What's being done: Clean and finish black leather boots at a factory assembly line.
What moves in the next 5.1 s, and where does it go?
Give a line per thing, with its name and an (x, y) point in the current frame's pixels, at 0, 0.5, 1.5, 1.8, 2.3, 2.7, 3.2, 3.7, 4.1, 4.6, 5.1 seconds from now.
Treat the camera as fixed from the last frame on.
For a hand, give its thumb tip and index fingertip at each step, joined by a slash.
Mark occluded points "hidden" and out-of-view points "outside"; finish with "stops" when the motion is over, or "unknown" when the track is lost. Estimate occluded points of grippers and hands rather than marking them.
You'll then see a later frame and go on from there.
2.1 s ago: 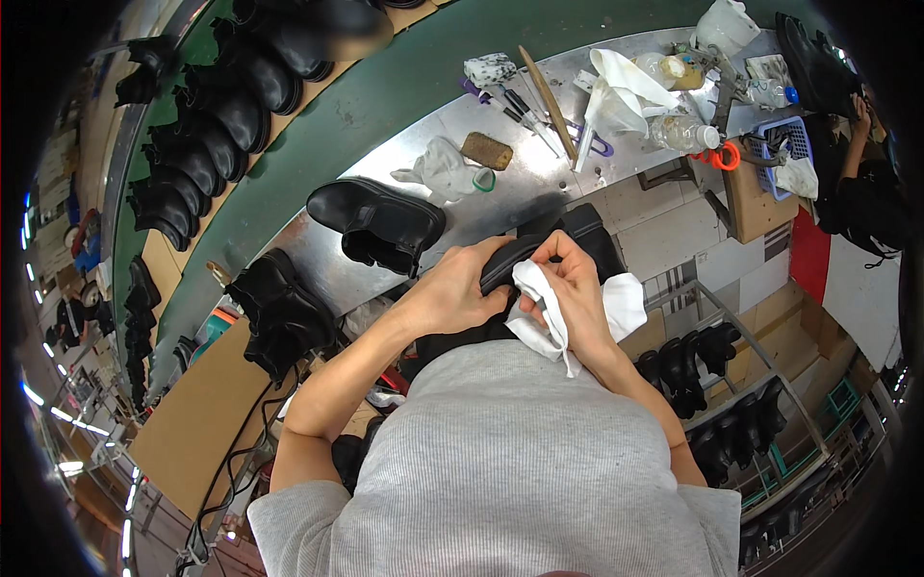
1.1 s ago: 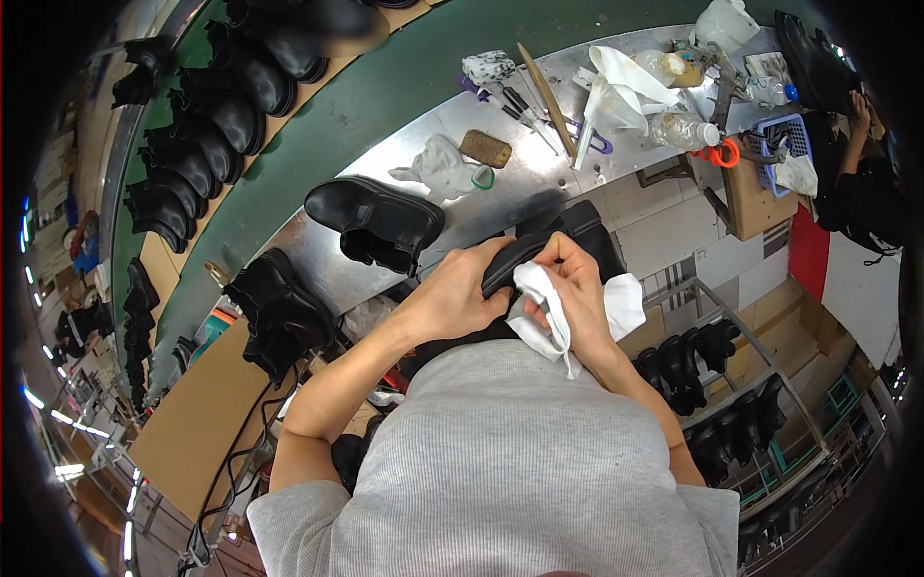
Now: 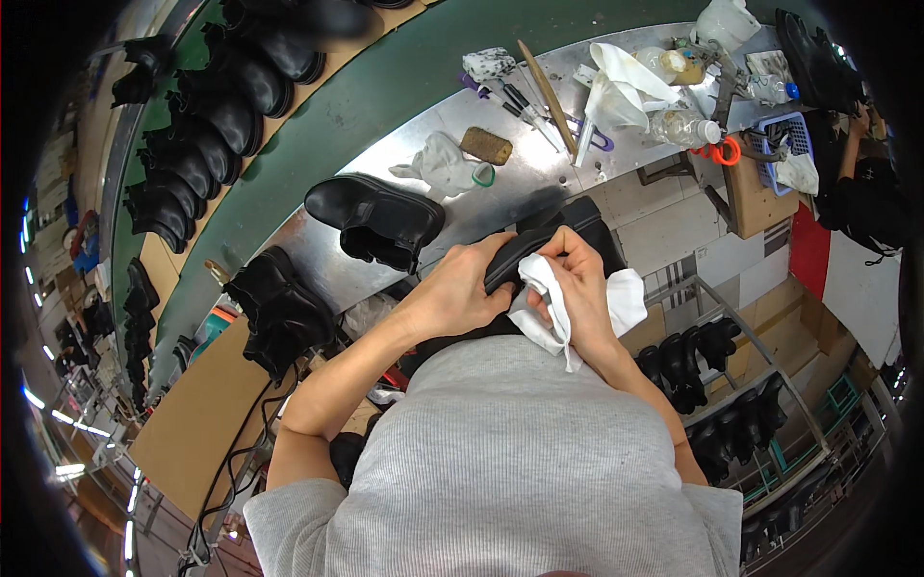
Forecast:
black leather ankle boot: (549, 241) (549, 242) (546, 237) (527, 254) (463, 240) (459, 242) (459, 238) (450, 233) (448, 236) (455, 225) (455, 224)
white wiping cloth: (546, 306) (546, 306) (544, 306) (621, 264) (552, 207) (538, 209) (535, 210) (513, 201) (531, 213) (543, 238) (551, 246)
left hand: (506, 290)/(513, 241) (508, 290)/(514, 240) (507, 286)/(512, 236) (471, 250)/(497, 208) (433, 186)/(454, 169) (435, 189)/(442, 170) (440, 186)/(446, 174) (424, 180)/(440, 163) (416, 179)/(435, 163) (441, 140)/(429, 99) (451, 145)/(431, 96)
right hand: (535, 258)/(541, 264) (533, 258)/(539, 264) (526, 258)/(535, 265) (618, 213)/(613, 204) (503, 137)/(483, 116) (481, 150)/(490, 152) (481, 147)/(493, 151) (461, 138)/(472, 139) (472, 157)/(486, 158) (500, 191)/(484, 149) (508, 196)/(493, 146)

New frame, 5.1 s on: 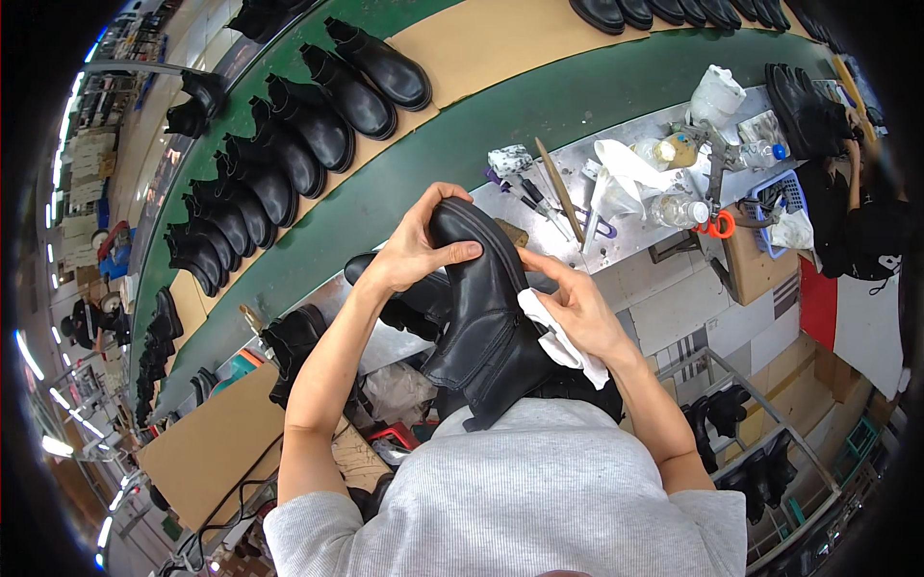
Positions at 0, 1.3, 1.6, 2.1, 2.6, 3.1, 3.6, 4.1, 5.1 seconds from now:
black leather ankle boot: (484, 317) (513, 312) (515, 310) (513, 316) (510, 308) (505, 303) (508, 329) (517, 341) (526, 335)
white wiping cloth: (563, 340) (572, 291) (585, 295) (613, 248) (656, 296) (669, 282) (644, 291) (597, 321) (591, 300)
clear plastic bottle: (677, 211) (677, 211) (677, 211) (677, 211) (677, 211) (677, 211) (687, 221) (698, 201) (698, 201)
left hand: (484, 251)/(470, 203) (517, 269)/(503, 192) (516, 262)/(503, 188) (518, 248)/(500, 202) (528, 234)/(513, 189) (536, 218)/(519, 182) (522, 241)/(516, 211) (531, 261)/(516, 228) (542, 261)/(526, 228)
right hand: (530, 296)/(520, 251) (532, 230)/(532, 215) (551, 233)/(547, 218) (658, 284)/(654, 277) (680, 316)/(685, 308) (722, 227)/(713, 207) (668, 266)/(678, 238) (565, 246)/(547, 222) (563, 255)/(552, 233)

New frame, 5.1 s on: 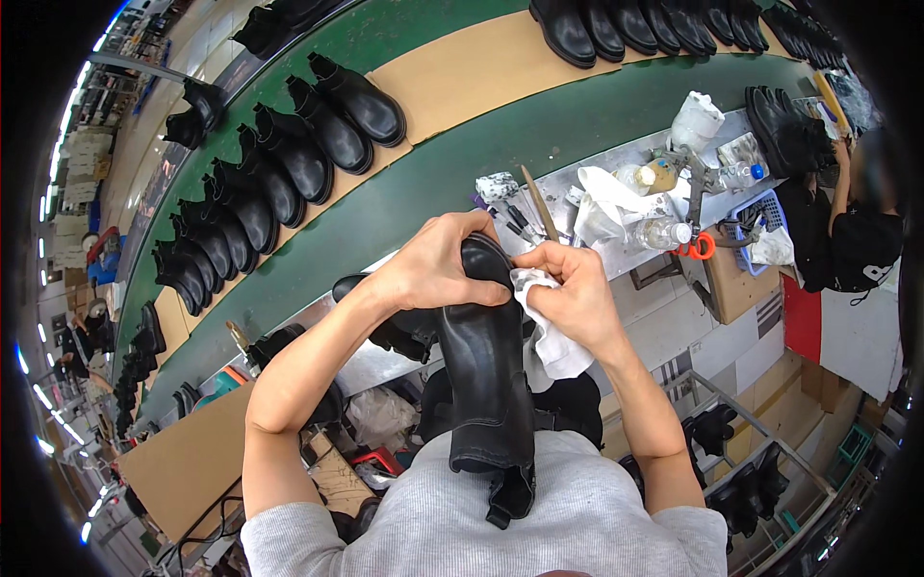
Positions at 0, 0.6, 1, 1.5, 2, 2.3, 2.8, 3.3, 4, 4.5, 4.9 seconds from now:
black leather ankle boot: (487, 368) (491, 365) (491, 366) (488, 360) (481, 359) (483, 359) (489, 353) (492, 350) (495, 345) (499, 304) (498, 319)
white wiping cloth: (552, 332) (558, 331) (558, 329) (555, 331) (552, 343) (550, 307) (562, 325) (567, 330) (553, 283) (661, 294) (627, 320)
clear plastic bottle: (660, 234) (660, 234) (660, 234) (660, 234) (660, 234) (660, 234) (660, 234) (660, 234) (660, 234) (660, 234) (677, 225)
left hand: (501, 296)/(486, 264) (511, 294)/(496, 257) (512, 295)/(497, 255) (505, 291)/(493, 254) (496, 283)/(488, 250) (502, 283)/(492, 252) (507, 282)/(501, 247) unknown
right hand: (523, 289)/(513, 268) (536, 284)/(521, 260) (537, 285)/(522, 261) (537, 292)/(519, 260) (537, 309)/(517, 254) (532, 274)/(526, 247) (531, 284)/(537, 272) (534, 291)/(543, 277) (539, 252)/(550, 236) (698, 241)/(700, 224) (654, 287)/(657, 254)

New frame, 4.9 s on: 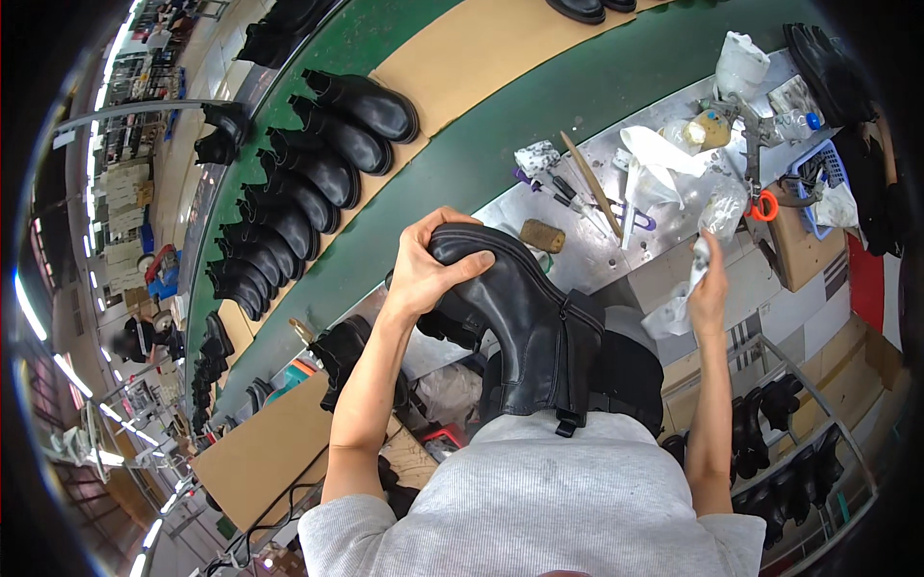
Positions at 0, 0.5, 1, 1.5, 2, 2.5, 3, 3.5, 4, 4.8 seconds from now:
black leather ankle boot: (531, 325) (537, 327) (550, 333) (553, 329) (552, 316) (534, 310) (539, 312) (515, 300) (518, 318) (522, 313)
white wiping cloth: (679, 303) (721, 277) (558, 291) (549, 275) (603, 303) (602, 288) (610, 289) (676, 238) (639, 157) (639, 157)
clear plastic bottle: (722, 208) (728, 179) stops
stained white sponge: (537, 157) (537, 157) (537, 157) (537, 157) (537, 157) (537, 157) (537, 157) (537, 157) (537, 157) (558, 140)
left hand: (490, 260)/(478, 232) (492, 259)/(483, 237) (517, 261)/(507, 229) (526, 260)/(512, 231) (526, 249)/(514, 221) (531, 265)/(527, 203) (534, 261)/(531, 204) (463, 139)/(489, 184) (485, 240)/(490, 222) (494, 242)/(499, 204)
right hand: (707, 265)/(707, 229) (752, 197)/(763, 178) (531, 246)/(533, 228) (542, 253)/(553, 237) (578, 265)/(575, 250) (545, 220)/(550, 210) (553, 241)/(565, 217) (682, 165)/(671, 166) (620, 208)/(617, 196) (614, 195)/(610, 181)

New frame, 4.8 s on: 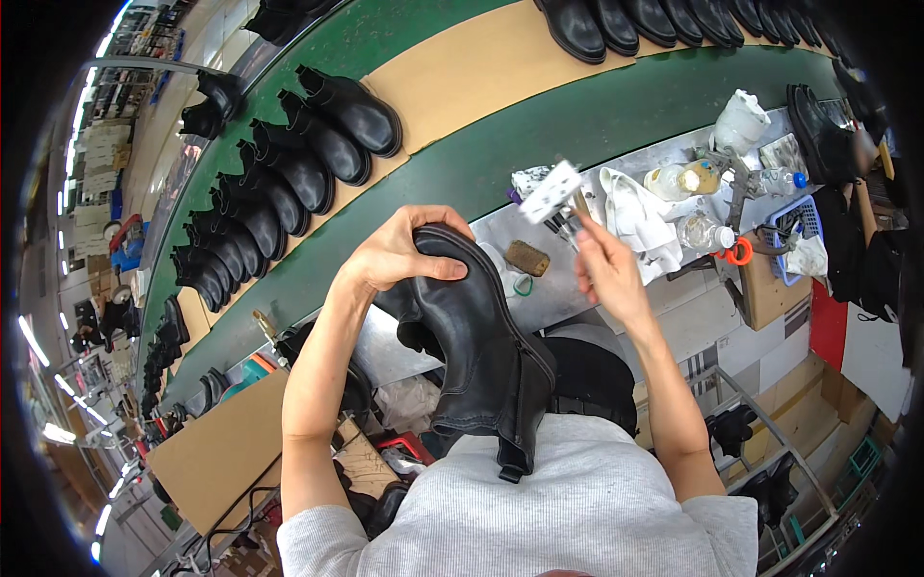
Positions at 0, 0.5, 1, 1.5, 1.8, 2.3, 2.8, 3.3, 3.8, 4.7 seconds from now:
black leather ankle boot: (484, 349) (483, 345) (484, 346) (482, 346) (481, 346) (484, 352) (488, 349) (490, 346) (461, 342) (399, 435)
touch-up pen: (570, 226) (540, 286) (529, 293) (528, 296) (537, 304) (551, 264) (508, 216) (521, 248) (626, 223) hidden
stained white sponge: (550, 192) (456, 216) (458, 215) (459, 216) (458, 215) (468, 216) (456, 177) (466, 199) (605, 178) hidden
left hand: (463, 278)/(470, 237) (472, 272)/(484, 208) (476, 270)/(487, 208) (475, 270)/(487, 209) (474, 270)/(485, 208) (476, 275)/(499, 207) (473, 277)/(481, 202) (479, 275)/(483, 177) (446, 265)/(494, 194) (324, 354)/(361, 294)
right hand: (584, 239)/(580, 223) (538, 298)/(533, 263) (533, 303)/(526, 271) (533, 307)/(527, 276) (537, 316)/(535, 284) (555, 279)/(557, 246) (490, 315)/(474, 243) (488, 301)/(501, 265) (581, 260)/(602, 248) (494, 233)/(499, 169)

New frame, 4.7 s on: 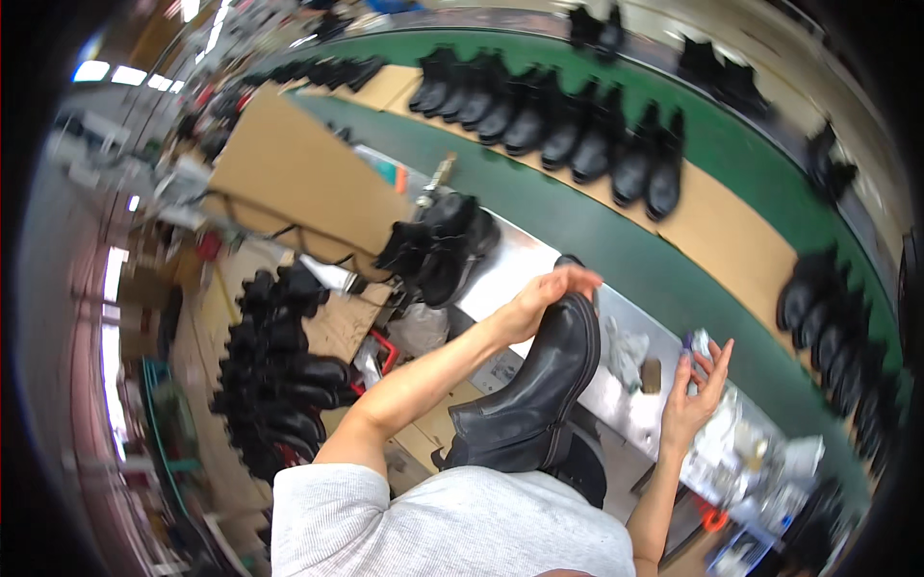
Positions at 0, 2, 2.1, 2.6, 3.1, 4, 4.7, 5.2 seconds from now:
black leather ankle boot: (537, 389) (535, 323) (535, 323) (521, 315) (384, 372) hidden hidden hidden
black leather ankle boot: (569, 265) (569, 265) (569, 265) (566, 325) (365, 351) hidden hidden hidden
pair of black boots: (445, 82) (445, 82) (445, 82) (445, 82) (445, 82) (445, 82) (467, 49) (500, 8)
left hand: (561, 284)/(600, 286) (509, 311)/(545, 287) (530, 336)/(574, 343) (576, 329)/(573, 322) (366, 367)/(362, 374) (451, 54)/(451, 53) (438, 73)/(436, 70) (448, 5)/(452, 0)
right hand: (688, 361)/(730, 340) (761, 502)/(774, 532) (806, 505)/(821, 517) (624, 383)/(641, 351) (622, 350)/(640, 315) (613, 269)/(620, 263) (585, 317)/(578, 355) (655, 353)/(664, 358)

